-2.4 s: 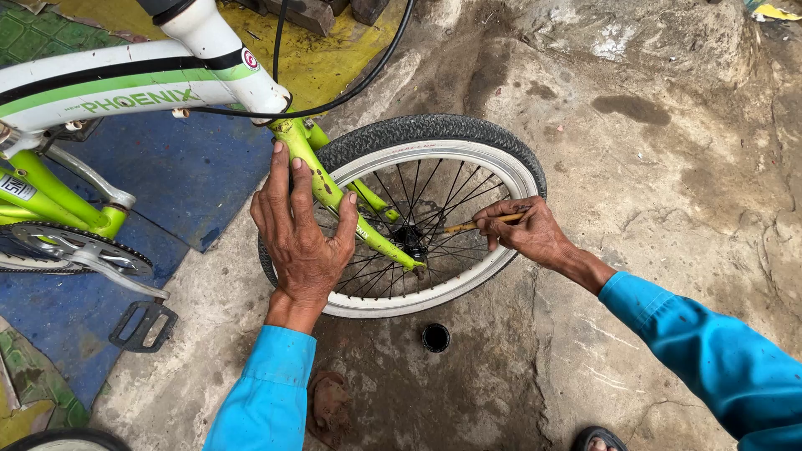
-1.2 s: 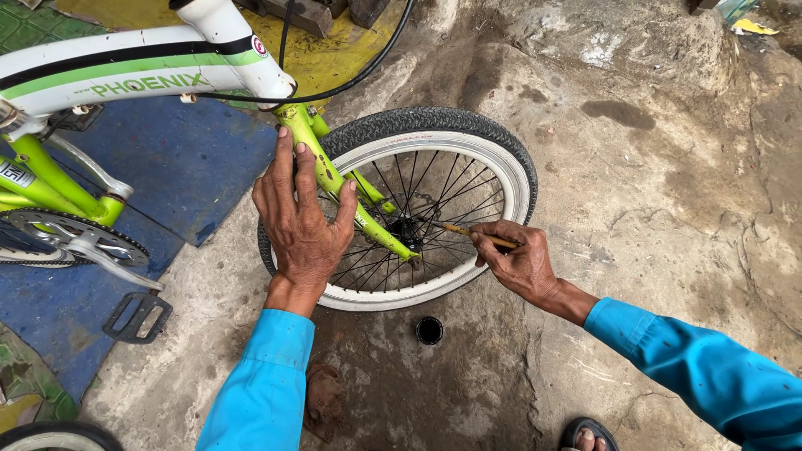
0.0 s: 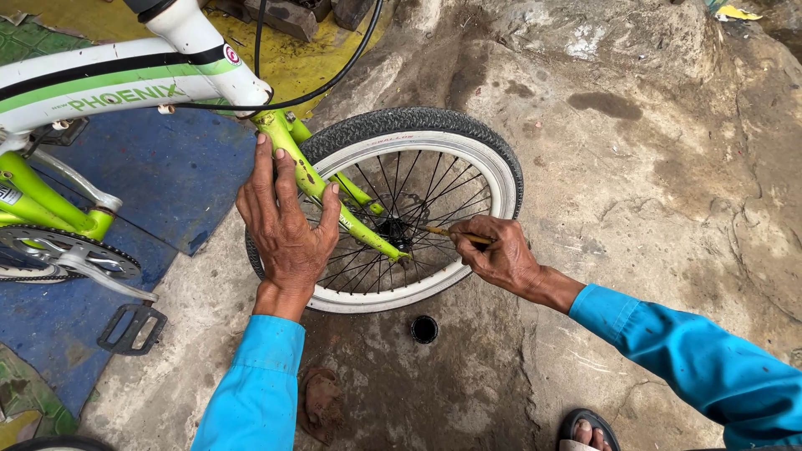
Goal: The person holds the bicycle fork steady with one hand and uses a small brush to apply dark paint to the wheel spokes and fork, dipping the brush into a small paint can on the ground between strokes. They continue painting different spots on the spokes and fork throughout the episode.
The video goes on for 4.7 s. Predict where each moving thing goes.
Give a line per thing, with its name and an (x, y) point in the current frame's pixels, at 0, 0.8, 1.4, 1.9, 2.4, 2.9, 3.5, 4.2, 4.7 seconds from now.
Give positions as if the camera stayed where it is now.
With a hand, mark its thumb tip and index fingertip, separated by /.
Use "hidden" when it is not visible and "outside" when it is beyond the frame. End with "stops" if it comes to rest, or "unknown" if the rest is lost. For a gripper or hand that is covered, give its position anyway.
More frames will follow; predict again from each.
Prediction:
small wooden-handled paintbrush: (450, 233) (453, 235) (451, 230) (458, 228) (460, 226) (454, 232) (453, 227) (455, 224) (480, 221)
right hand: (458, 237)/(452, 233) (461, 240)/(455, 235) (459, 234)/(453, 230) (465, 232)/(457, 226) (467, 232)/(458, 225) (459, 234)/(453, 230) (457, 229)/(450, 227) (468, 227)/(460, 223) (488, 226)/(484, 219)

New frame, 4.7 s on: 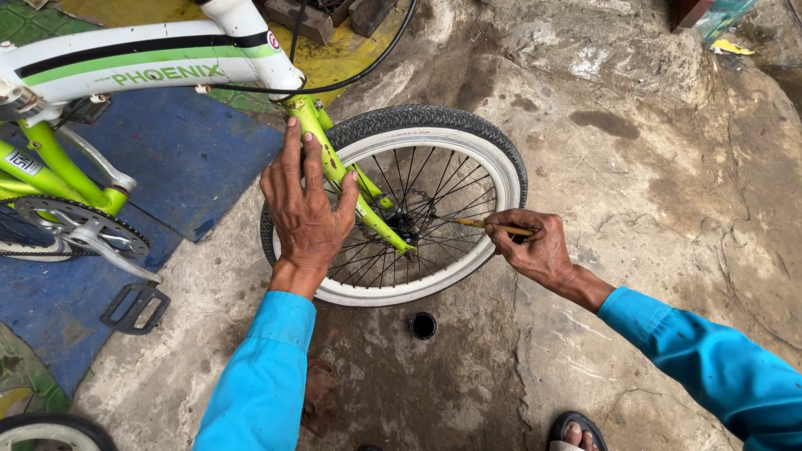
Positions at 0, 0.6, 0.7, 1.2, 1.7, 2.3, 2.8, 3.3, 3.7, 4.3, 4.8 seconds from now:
small wooden-handled paintbrush: (484, 224) (487, 224) (476, 221) (458, 220) (448, 222) (437, 207) (442, 220) (445, 240) (445, 235) (463, 243) (460, 249)
right hand: (491, 229)/(488, 222) (491, 229)/(486, 221) (483, 227)/(478, 219) (464, 229)/(459, 220) (456, 233)/(449, 224) (454, 225)/(446, 213) (456, 235)/(446, 226) (456, 246)/(445, 243) (455, 242)/(449, 239) (474, 249)/(469, 247) (469, 256)/(461, 250)

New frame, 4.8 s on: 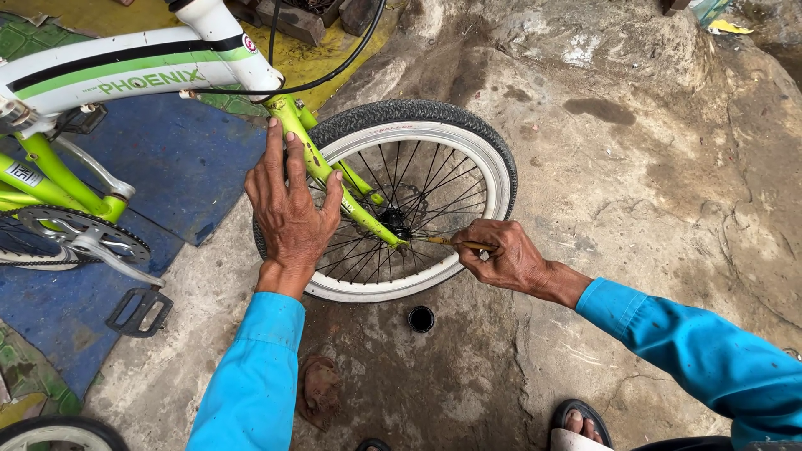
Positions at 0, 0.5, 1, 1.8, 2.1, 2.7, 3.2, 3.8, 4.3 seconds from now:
small wooden-handled paintbrush: (454, 242) (453, 235) (455, 303) (452, 312) (453, 312) (457, 311) (481, 265) (466, 245) (461, 245)
left hand: (337, 175)/(296, 136) (338, 176)/(297, 136) (351, 167)/(309, 127) (362, 162)/(325, 126) (361, 163)/(322, 127) (354, 170)/(311, 128) (337, 174)/(293, 133) stops
right hand: (463, 249)/(455, 243) (463, 242)/(454, 235) (463, 306)/(458, 303) (451, 317)/(455, 317) (450, 317)/(452, 315) (462, 316)/(459, 309) (497, 264)/(490, 264) (471, 250)/(468, 245) (466, 249)/(463, 245)

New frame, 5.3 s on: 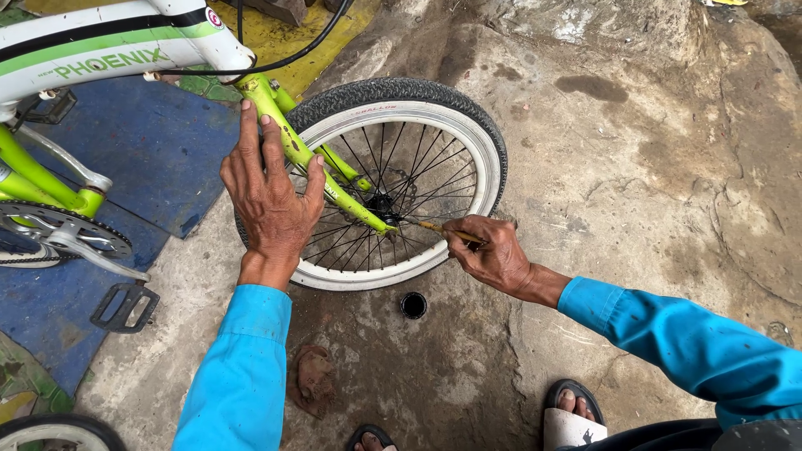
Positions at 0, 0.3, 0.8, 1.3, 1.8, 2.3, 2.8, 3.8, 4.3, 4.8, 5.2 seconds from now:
small wooden-handled paintbrush: (445, 229) (447, 234) (442, 222) (440, 224) (443, 232) (444, 226) (445, 227) (460, 218) (476, 216) (510, 187) (527, 216)
left hand: (319, 159)/(271, 118) (317, 159)/(268, 118) (315, 160)/(267, 118) (316, 160)/(269, 117) (317, 161)/(269, 117) (319, 160)/(271, 117) (320, 160)/(272, 117) (327, 159)/(279, 117) (333, 157)/(288, 115) (348, 144)/(312, 107) (345, 148)/(304, 111)
right hand: (448, 236)/(444, 231) (449, 237)/(446, 237) (448, 222)/(444, 227) (446, 221)/(443, 228) (450, 229)/(448, 238) (450, 230)/(446, 231) (455, 229)/(452, 231) (466, 222)/(463, 218) (482, 217)/(480, 215) (537, 169)/(528, 174) (541, 213)/(535, 208)

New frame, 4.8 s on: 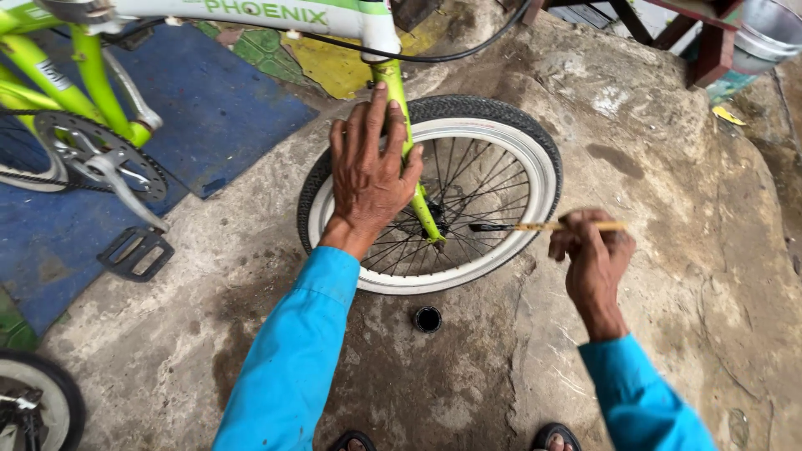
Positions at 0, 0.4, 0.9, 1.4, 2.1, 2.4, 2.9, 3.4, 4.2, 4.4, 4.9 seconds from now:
small wooden-handled paintbrush: (548, 227) (552, 259) (534, 243) (530, 241) (532, 244) (531, 243) (526, 240) (526, 236) (527, 243) (528, 243) (516, 245)
left hand: (415, 149)/(396, 105) (410, 151)/(388, 107) (390, 154)/(366, 107) stops
right hand: (578, 217)/(568, 220) (567, 258)/(560, 253) (533, 247)/(537, 237) (526, 247)/(531, 237) (531, 246)/(533, 238) (527, 242)/(530, 233) (521, 244)/(527, 233) (522, 239)/(526, 229) (525, 243)/(527, 235) (526, 243)/(529, 234) (514, 247)/(515, 239)

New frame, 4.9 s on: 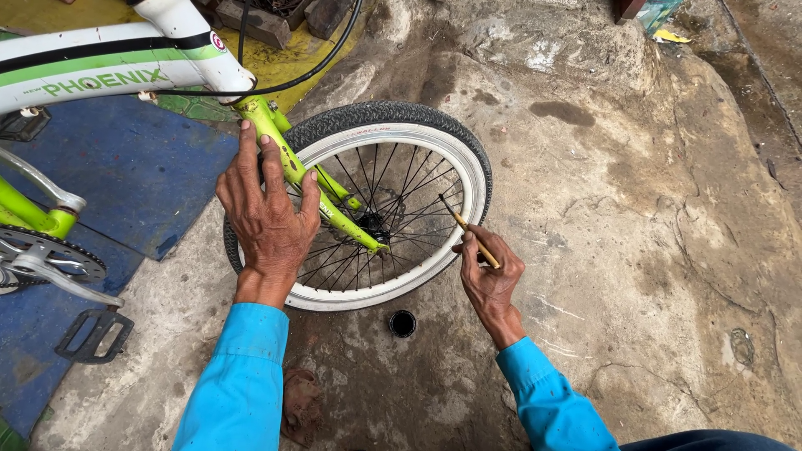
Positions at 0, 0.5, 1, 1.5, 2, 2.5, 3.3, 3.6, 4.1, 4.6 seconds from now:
small wooden-handled paintbrush: (469, 231) (466, 233) (462, 238) (469, 236) (449, 246) (444, 251) (448, 247) (461, 241) (445, 257) (441, 257)
right hand: (467, 233)/(467, 225) (466, 237)/(465, 230) (462, 239)/(460, 234) (469, 238)/(468, 231) (449, 250)/(446, 244) (445, 253)/(442, 246) (449, 250)/(446, 245) (462, 243)/(456, 239) (448, 255)/(443, 254) (444, 259)/(440, 254)

